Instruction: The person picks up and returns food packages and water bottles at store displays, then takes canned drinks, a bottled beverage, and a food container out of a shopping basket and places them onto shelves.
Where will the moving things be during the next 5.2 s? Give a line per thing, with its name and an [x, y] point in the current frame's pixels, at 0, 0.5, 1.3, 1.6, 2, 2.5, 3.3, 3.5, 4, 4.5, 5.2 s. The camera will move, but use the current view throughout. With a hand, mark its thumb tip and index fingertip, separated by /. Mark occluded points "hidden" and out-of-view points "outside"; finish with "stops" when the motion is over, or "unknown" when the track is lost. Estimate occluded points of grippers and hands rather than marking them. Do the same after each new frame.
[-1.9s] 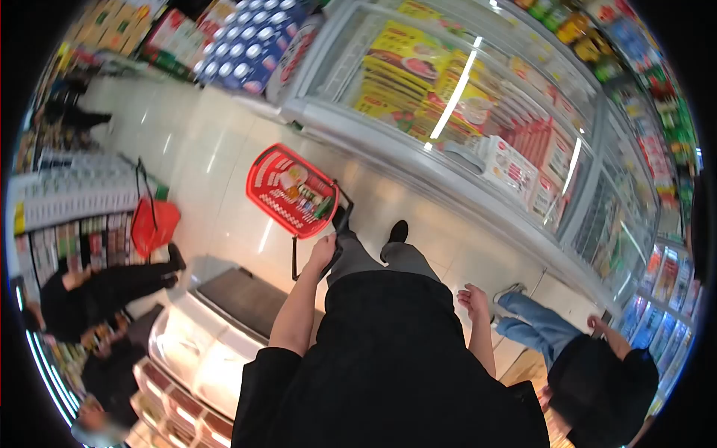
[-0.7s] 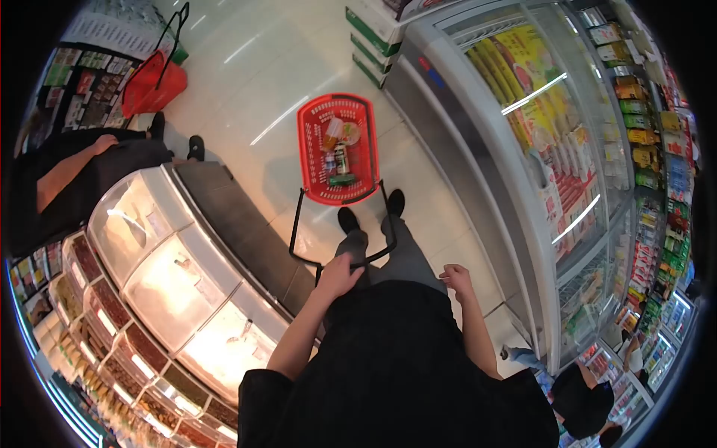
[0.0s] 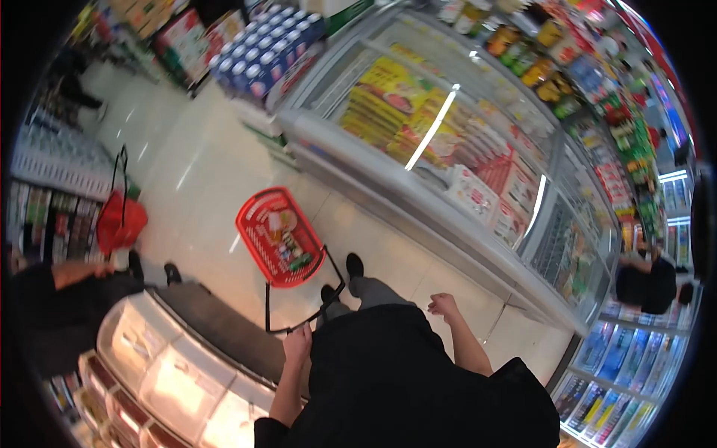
red shopping basket: [279, 237] [297, 252] [340, 256] [335, 253] [300, 257] [271, 260] [274, 255] [273, 256] [274, 255] [324, 283] [405, 306]
green Sprite can: [299, 262] [299, 262] [299, 262] [299, 262] [299, 262] [299, 262] [293, 282] [290, 281] [312, 257] [456, 293] [556, 341]
left hand: [308, 326]/[306, 336] [316, 314]/[312, 332] [353, 300]/[354, 320] [346, 313]/[343, 332] [339, 340]/[334, 349] [306, 367]/[306, 375] [299, 378]/[302, 381] [298, 377]/[302, 380] [316, 368]/[318, 374] [351, 351]/[348, 359] [421, 325]/[418, 335]
right hand: [431, 296]/[430, 300] [416, 371]/[415, 377] [462, 345]/[458, 348] [457, 344]/[455, 347] [453, 337]/[451, 339] [358, 288]/[359, 286] [294, 282]/[284, 273] [291, 283]/[282, 272] [312, 251]/[317, 242] [487, 303]/[484, 297] [569, 348]/[574, 343]

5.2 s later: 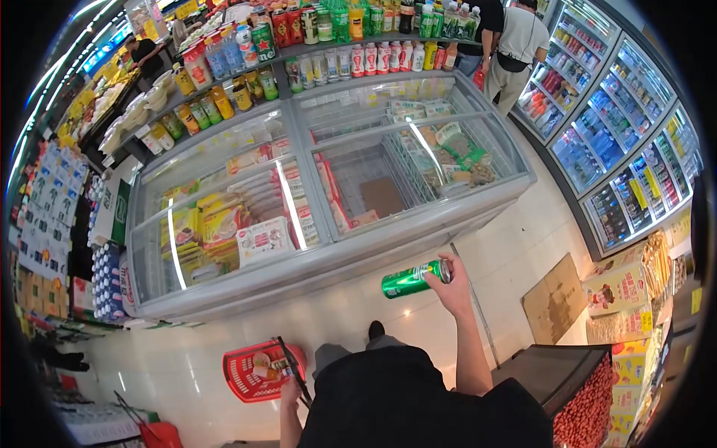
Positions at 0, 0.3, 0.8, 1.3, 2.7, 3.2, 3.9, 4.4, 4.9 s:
red shopping basket: [263, 371] [281, 354] [284, 324] [312, 303] [358, 247] stops
green Sprite can: [416, 279] [427, 237] [411, 174] [426, 142] [415, 94] [391, 45] [382, 24] stops
left hand: [291, 373]/[302, 381] [306, 359]/[314, 366] [326, 327]/[327, 328] [359, 314]/[366, 313] [426, 113]/[412, 107] [391, 62]/[377, 51] [373, 54]/[366, 45] [365, 77]/[360, 71] [378, 300]/[385, 302]
right hand: [427, 276]/[440, 257] [439, 227]/[451, 205] [416, 158]/[426, 133] [433, 133]/[432, 111] [424, 78]/[414, 69] [387, 52]/[393, 47] [379, 32]/[387, 29] [380, 35]/[391, 29] [435, 131]/[435, 129]

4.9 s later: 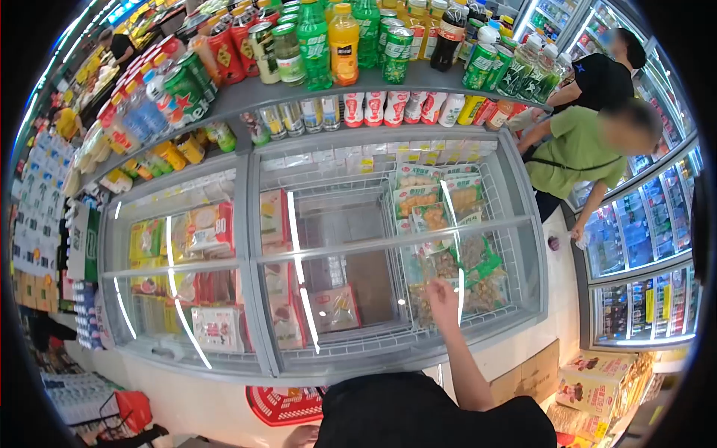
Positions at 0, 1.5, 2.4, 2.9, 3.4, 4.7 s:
red shopping basket: [286, 403] outside outside [293, 413] hidden outside
pale yellow-green drink can: hidden [315, 394] [315, 394] [315, 394] hidden [401, 419]
left hand: [311, 432]/[319, 432] outside outside outside unknown
right hand: [430, 288]/[433, 279] [400, 390]/[398, 384] [316, 429]/[315, 425] [314, 410]/[313, 401] unknown

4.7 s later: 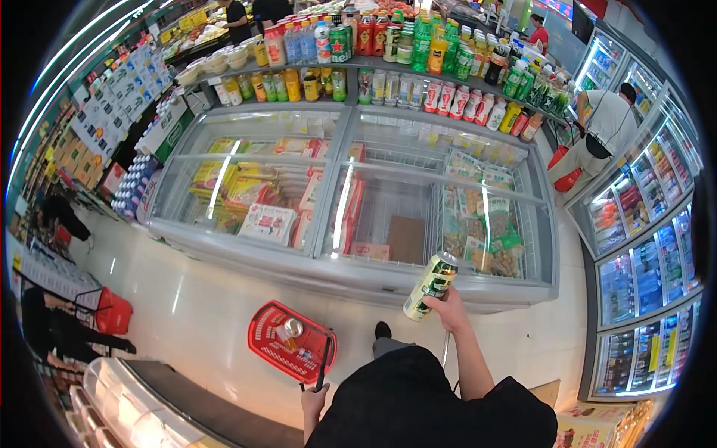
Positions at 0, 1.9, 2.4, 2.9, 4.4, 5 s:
red shopping basket: [291, 340] [279, 289] [267, 279] [273, 303] [235, 358] [239, 345]
pale yellow-green drink can: [430, 287] [389, 47] [382, 50] stops
left hand: [328, 386]/[322, 397] [294, 321]/[299, 331] [299, 300]/[299, 309] [331, 318]/[339, 333] [278, 415]/[280, 424] [249, 432]/[245, 435]
right hand: [424, 300]/[429, 283] [382, 52]/[396, 50] [371, 89]/[382, 87] [362, 256]/[360, 255] [311, 342]/[315, 340] [285, 355]/[289, 353]

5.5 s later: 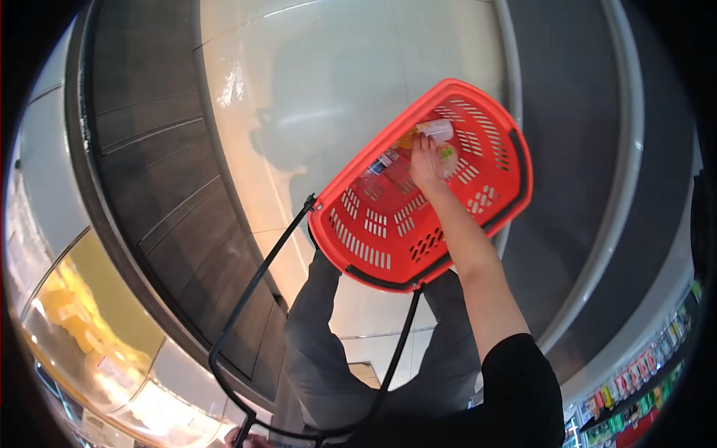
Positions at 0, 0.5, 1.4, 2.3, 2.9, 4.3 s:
red shopping basket: [420, 186] [416, 177] [397, 141] [566, 160] [652, 193] hidden
yellow drink bottle with white label: [426, 133] [485, 199] [591, 422] outside outside hidden

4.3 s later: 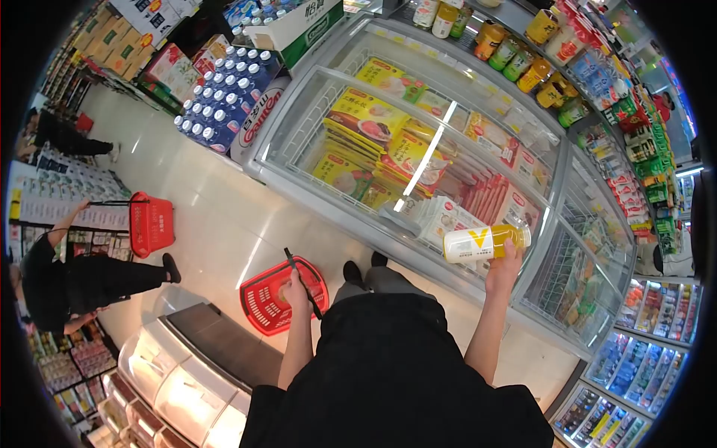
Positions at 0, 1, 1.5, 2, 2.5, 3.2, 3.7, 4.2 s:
red shopping basket: [283, 296] [281, 276] stops
yellow drink bottle with white label: [486, 242] [433, 87] [440, 38] [449, 25] [456, 19] [458, 23] stops
left hand: [293, 270]/[300, 281] [305, 146]/[303, 142] [433, 86]/[429, 68] [444, 57]/[439, 41] [436, 59]/[432, 43] [436, 59]/[436, 44] [367, 127]/[367, 120] [341, 160]/[335, 146]
right hand: [509, 240]/[510, 231] [450, 96]/[457, 99] [437, 52]/[449, 51] [438, 42]/[450, 40] [451, 30]/[467, 27] [451, 35]/[467, 34] [431, 116]/[435, 113] [434, 199]/[436, 198]

